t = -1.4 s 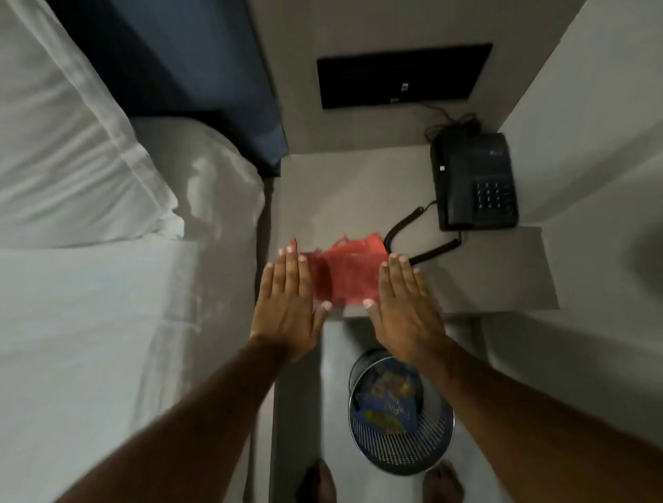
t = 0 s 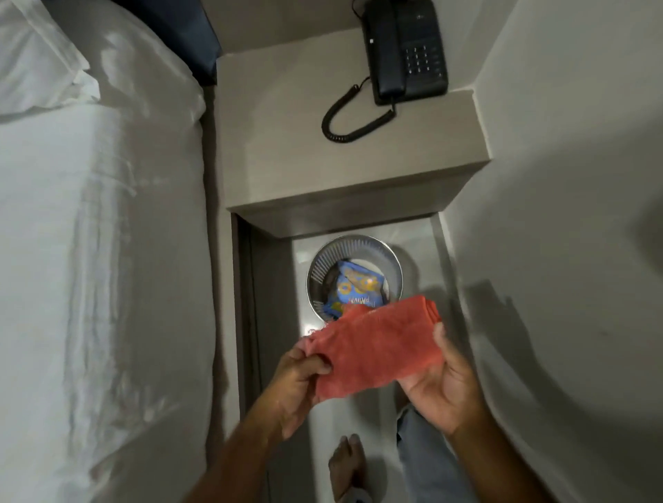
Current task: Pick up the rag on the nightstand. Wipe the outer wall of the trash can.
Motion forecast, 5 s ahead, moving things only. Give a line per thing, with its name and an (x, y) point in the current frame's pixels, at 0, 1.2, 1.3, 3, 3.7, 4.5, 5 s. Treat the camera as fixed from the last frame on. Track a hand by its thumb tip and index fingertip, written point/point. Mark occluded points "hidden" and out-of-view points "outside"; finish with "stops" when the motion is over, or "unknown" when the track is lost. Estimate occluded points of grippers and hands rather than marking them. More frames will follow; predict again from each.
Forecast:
red rag: (373, 347) (390, 350) (392, 347) (370, 341) (391, 303) (395, 304) (372, 317)
perforated metal trash can: (354, 278) (365, 306) (365, 304) (365, 299) (348, 293) (343, 282) (346, 268)
left hand: (331, 374)/(339, 341) (386, 323)/(386, 289) (388, 321)/(384, 285) (388, 316)/(403, 285) (395, 285)/(386, 253) (394, 264)/(376, 237) (395, 255)/(376, 227)
right hand: (431, 317)/(397, 301) (402, 344)/(394, 330) (403, 342)/(396, 330) (384, 331)/(375, 321) (387, 298)/(395, 284) (382, 298)/(387, 282) (377, 304)/(368, 292)

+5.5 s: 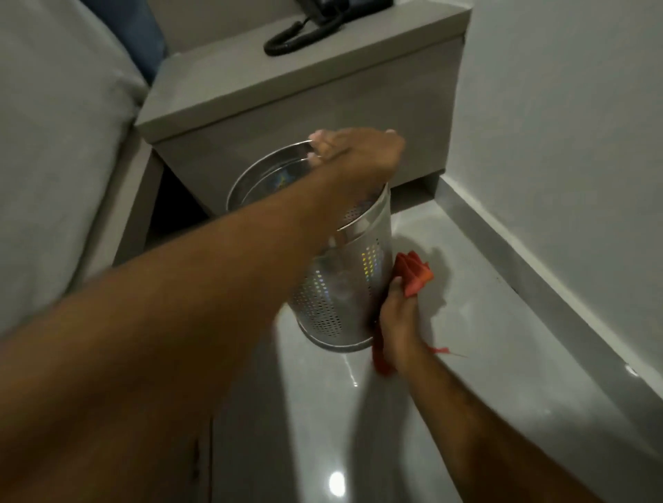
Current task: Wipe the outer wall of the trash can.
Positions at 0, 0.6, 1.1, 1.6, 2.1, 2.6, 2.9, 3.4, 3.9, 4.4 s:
red rag: (408, 290) (398, 310) (387, 307) (386, 308) (405, 288) (417, 236) (412, 289) (411, 291) (418, 280) (418, 263)
perforated metal trash can: (326, 254) (323, 246) (320, 235) (321, 230) (321, 231) (332, 238) (328, 236) (327, 235) (321, 263) (322, 263)
left hand: (387, 141)/(370, 133) (359, 210)/(370, 173) (367, 200)/(378, 166) (367, 196)/(376, 163) (368, 193)/(372, 156) (379, 195)/(393, 148) (368, 189)/(394, 157) (373, 178)/(397, 154) (375, 153)/(347, 150) (384, 157)/(356, 156)
right hand: (395, 278)/(398, 264) (382, 297)/(390, 287) (367, 297)/(392, 287) (366, 297)/(394, 283) (388, 281)/(390, 281) (397, 231)/(399, 211) (389, 285)/(395, 283) (400, 279)/(398, 277) (393, 288)/(409, 268) (390, 260)/(393, 244)

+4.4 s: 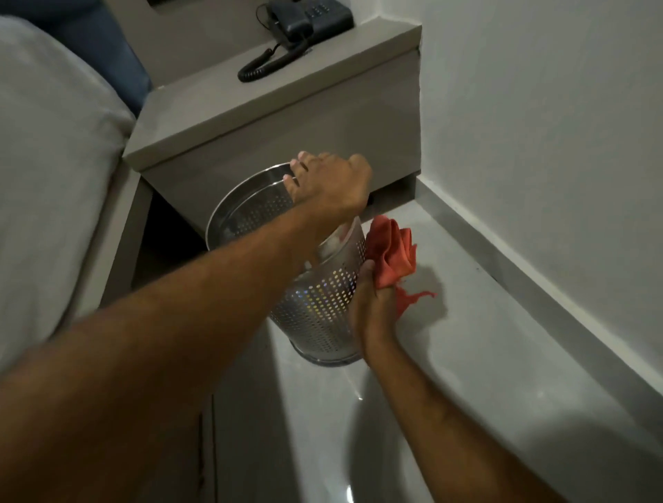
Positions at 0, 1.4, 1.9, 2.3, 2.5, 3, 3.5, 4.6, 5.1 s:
red rag: (393, 259) (401, 271) (408, 295) (393, 276) (392, 276) (389, 294) (392, 281) (395, 287) (389, 241)
perforated metal trash can: (302, 268) (315, 251) (320, 248) (308, 245) (307, 246) (312, 248) (319, 249) (321, 256) (311, 257)
left hand: (348, 165)/(326, 166) (363, 177)/(362, 154) (362, 190)/(373, 166) (353, 191)/(364, 172) (352, 188)/(360, 168) (362, 174)/(366, 169) (366, 170)/(374, 151) (350, 152)/(340, 154) (356, 202)/(365, 168)
right hand: (365, 259)/(369, 244) (383, 273)/(387, 264) (390, 292)/(398, 266) (365, 281)/(379, 263) (366, 272)/(383, 254) (376, 291)/(392, 279) (373, 281)/(384, 268) (376, 291)/(384, 272) (355, 246)/(367, 218)

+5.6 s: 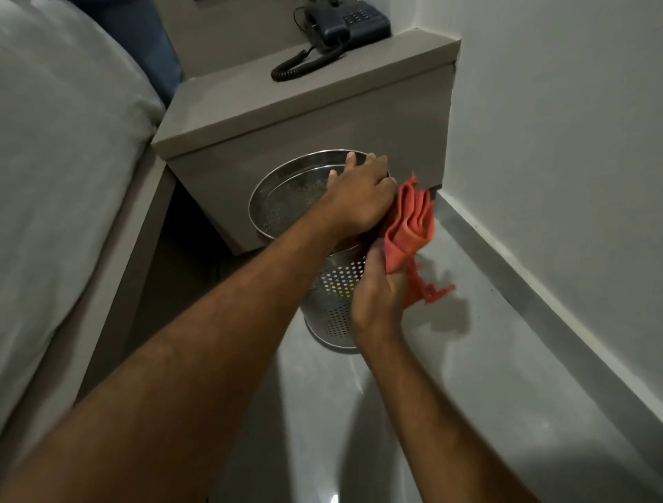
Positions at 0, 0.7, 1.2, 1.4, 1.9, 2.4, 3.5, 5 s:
red rag: (408, 236) (396, 307) (391, 308) (398, 262) (408, 273) (407, 285) (403, 267) (408, 284)
perforated metal trash can: (326, 254) (325, 260) (325, 259) (323, 256) (330, 267) (331, 268) (324, 269) (337, 261)
left hand: (389, 181)/(387, 166) (394, 184)/(379, 165) (377, 198)/(390, 185) (381, 196)/(393, 188) (408, 153)/(393, 167) (393, 201)/(391, 166) (395, 205)/(396, 174) (389, 178)/(378, 172)
right hand: (369, 238)/(383, 215) (380, 307)/(382, 288) (367, 313)/(384, 297) (370, 263)/(379, 248) (383, 276)/(390, 265) (381, 290)/(395, 263) (376, 273)/(385, 251) (372, 294)/(386, 279)

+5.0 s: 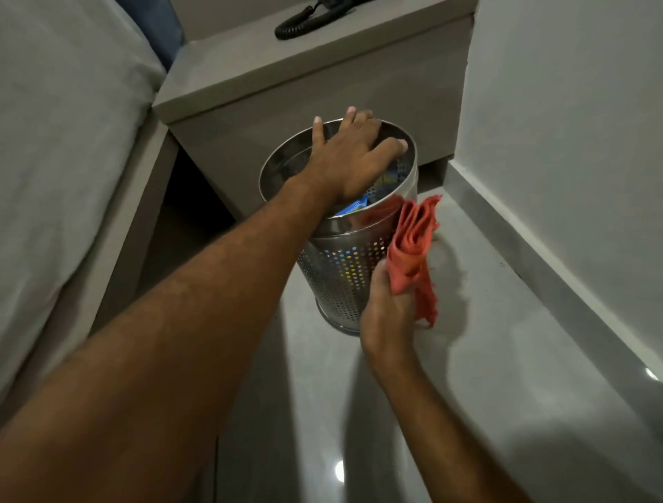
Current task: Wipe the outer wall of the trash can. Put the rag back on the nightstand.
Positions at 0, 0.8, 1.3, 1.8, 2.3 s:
red rag: (414, 252) (525, 204) outside outside outside
perforated metal trash can: (342, 228) (350, 215) (330, 168) stops
left hand: (398, 139)/(387, 135) (391, 111)/(391, 124) outside outside outside
right hand: (377, 261)/(393, 248) (604, 171)/(536, 151) outside outside outside

